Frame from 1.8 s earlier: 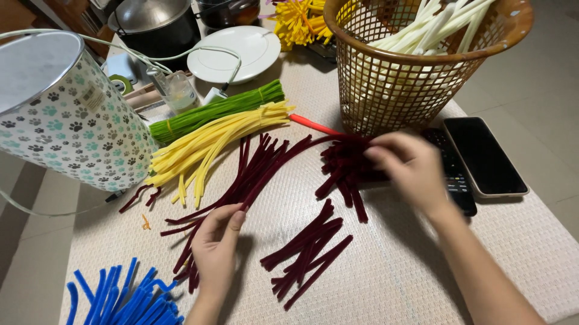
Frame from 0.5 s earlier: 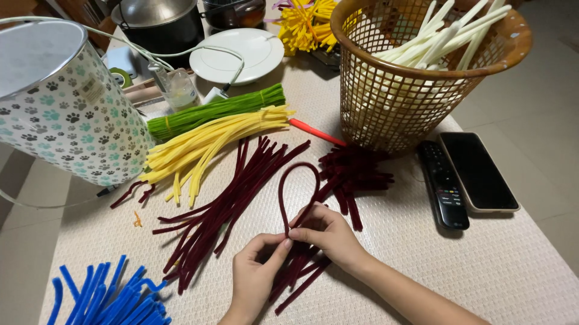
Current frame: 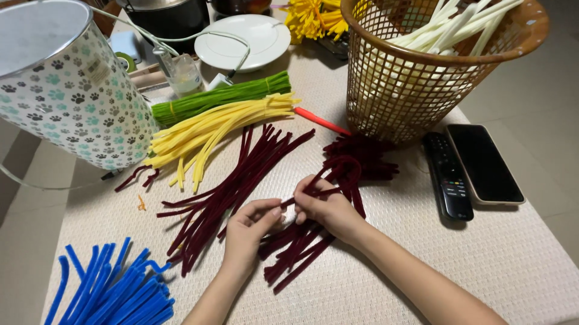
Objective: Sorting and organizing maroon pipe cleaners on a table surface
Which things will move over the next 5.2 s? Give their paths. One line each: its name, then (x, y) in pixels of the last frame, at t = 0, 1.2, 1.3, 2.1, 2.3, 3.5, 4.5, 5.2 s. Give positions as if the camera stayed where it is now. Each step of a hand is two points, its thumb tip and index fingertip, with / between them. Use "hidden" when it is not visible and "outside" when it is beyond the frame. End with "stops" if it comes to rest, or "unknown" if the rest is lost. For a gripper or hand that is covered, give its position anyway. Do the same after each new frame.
maroon pipe cleaner: (337, 166) (414, 155) (406, 156) (333, 151) (331, 151) (337, 151) (336, 150) (327, 179)
left hand: (280, 215)/(280, 203) (294, 199)/(295, 193) (298, 197)/(296, 185) (295, 199)/(293, 193) (297, 201)/(294, 197) (297, 203)/(299, 203) (295, 205)/(296, 205) (293, 204)/(296, 212)
right hand: (296, 198)/(298, 195) (375, 134)/(367, 130) (360, 142)/(352, 139) (302, 185)/(296, 182) (298, 191)/(293, 187) (301, 191)/(297, 188) (300, 189)/(298, 190) (345, 151)/(347, 158)

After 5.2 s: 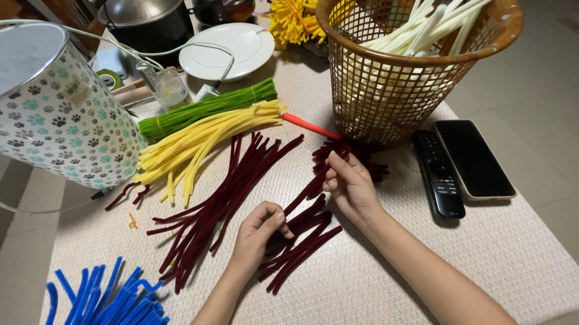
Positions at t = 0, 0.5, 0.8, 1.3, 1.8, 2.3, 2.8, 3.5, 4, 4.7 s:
maroon pipe cleaner: (314, 185) (315, 184) (316, 183) (317, 184) (319, 181) (284, 228) (281, 229) hidden hidden hidden
maroon pipe cleaner: hidden hidden hidden hidden hidden hidden (239, 196) (283, 191) (271, 170) (270, 168)
left hand: (282, 213)/(285, 221) (282, 215)/(286, 223) (282, 215)/(285, 224) (282, 216)/(285, 224) (265, 204)/(271, 203) (228, 203)/(228, 193) (224, 196)/(224, 187) (259, 205)/(269, 195) (200, 189)/(211, 179) (183, 188)/(191, 183)
right hand: (331, 156)/(334, 162) (341, 148)/(347, 155) (346, 145)/(351, 152) (348, 145)/(358, 156) (354, 142)/(356, 148) (301, 207)/(303, 203) (305, 192)/(305, 184) (317, 181)/(316, 173) (330, 160)/(333, 154) (333, 158)/(336, 153)

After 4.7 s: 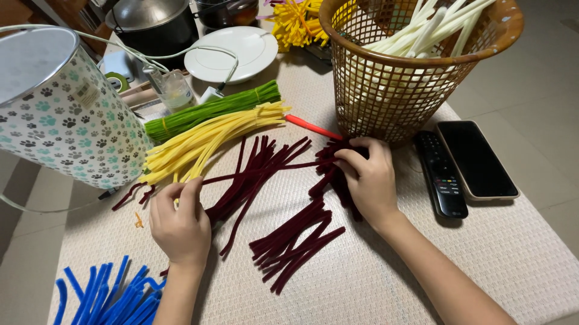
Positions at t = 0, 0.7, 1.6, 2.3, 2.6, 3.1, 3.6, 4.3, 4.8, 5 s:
maroon pipe cleaner: (274, 169) (309, 146) (307, 162) (323, 158) (330, 166) (315, 190) (317, 188) (317, 185) (315, 189) (313, 190)
left hand: (189, 188)/(197, 183) (288, 218)/(287, 205) (293, 227)/(295, 219) (290, 219)/(289, 210) (283, 215)/(287, 217) (283, 218)/(284, 222) (285, 220)/(286, 224) (280, 219)/(282, 224) (277, 217)/(278, 222) (275, 217)/(276, 220)
right hand: (337, 160)/(339, 155) (294, 205)/(295, 196) (294, 207)/(287, 203) (300, 197)/(293, 196) (297, 197)/(293, 196) (338, 159)/(336, 164) (345, 152)/(337, 159) (356, 146)/(351, 151) (357, 148)/(353, 159) (355, 148)/(352, 158)

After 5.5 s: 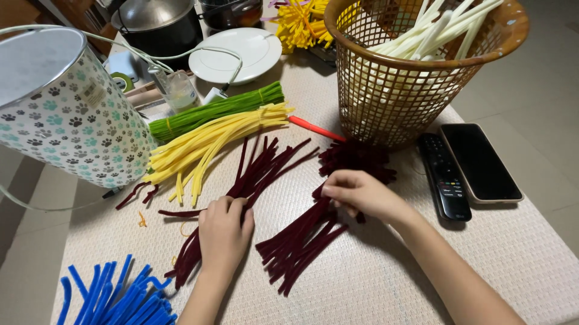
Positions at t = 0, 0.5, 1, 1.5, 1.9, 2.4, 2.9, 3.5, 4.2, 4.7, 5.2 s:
maroon pipe cleaner: (256, 193) (270, 191) (276, 188) (284, 182) (298, 187) (301, 188) (280, 146) (300, 139) (318, 143) (338, 159) (322, 159)
left hand: (249, 211)/(244, 203) (256, 203)/(254, 198) (261, 203)/(252, 196) (219, 204)/(233, 196) (239, 230)/(240, 223) (237, 233)/(240, 229) (223, 198)/(221, 196) (290, 219)/(292, 207) (291, 219)/(290, 211) (298, 228)/(296, 220) (292, 222)/(297, 226)
right hand: (323, 191)/(325, 197) (308, 194)/(304, 157) (334, 170)/(335, 158) (347, 159)/(349, 151) (367, 149)/(362, 143) (370, 149)/(370, 141) (376, 157)/(359, 137) (295, 208)/(297, 207) (298, 207)/(300, 199) (296, 205)/(298, 211) (294, 219)/(293, 210)

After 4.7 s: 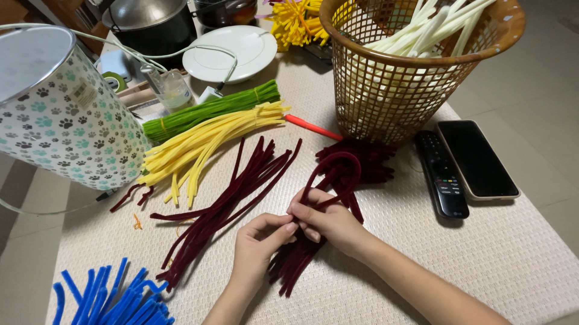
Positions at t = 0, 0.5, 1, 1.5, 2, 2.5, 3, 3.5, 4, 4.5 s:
maroon pipe cleaner: (335, 158) (318, 158) (327, 146) (312, 163) (303, 179) (318, 202) (324, 199) (326, 199) (328, 198) (323, 197)
left hand: (294, 228)/(293, 220) (289, 222)/(294, 226) (293, 229)/(293, 223) (292, 227)/(294, 235) (293, 235)/(294, 242) (297, 243)/(294, 248) (297, 245)/(295, 250) (297, 244)/(294, 250) (298, 246)/(295, 251) (284, 239)/(284, 243)
right hand: (293, 205)/(294, 210) (291, 219)/(289, 210) (298, 201)/(292, 208) (299, 197)/(304, 201) (299, 213)/(297, 193) (325, 176)/(321, 187) (343, 161)/(340, 170) (348, 157)/(353, 168) (356, 155)/(363, 167) (347, 153)/(357, 166)

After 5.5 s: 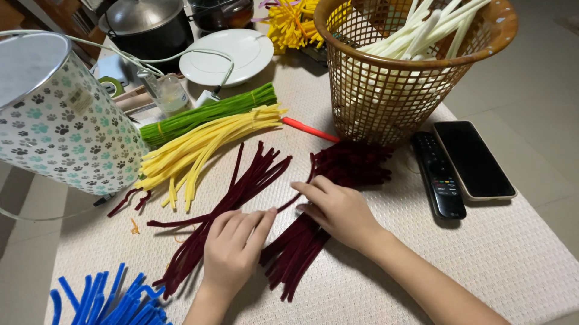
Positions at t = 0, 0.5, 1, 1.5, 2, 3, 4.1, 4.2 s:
maroon pipe cleaner: (279, 209) (244, 187) (241, 200) (246, 210) (260, 218) (265, 204) (253, 190) (250, 190)
left hand: (268, 220)/(273, 211) (176, 203)/(195, 188) (171, 201)/(169, 184) (143, 212)/(135, 160) (272, 234)/(267, 203) (207, 239)/(219, 232) (167, 222)/(167, 228) (162, 220)/(161, 227)
right hand: (304, 207)/(295, 185) (324, 178)/(318, 169) (338, 183)/(307, 172) (342, 179)/(312, 170) (317, 191)/(297, 186) (350, 162)/(336, 156) (341, 164)/(338, 154) (339, 165)/(337, 157)

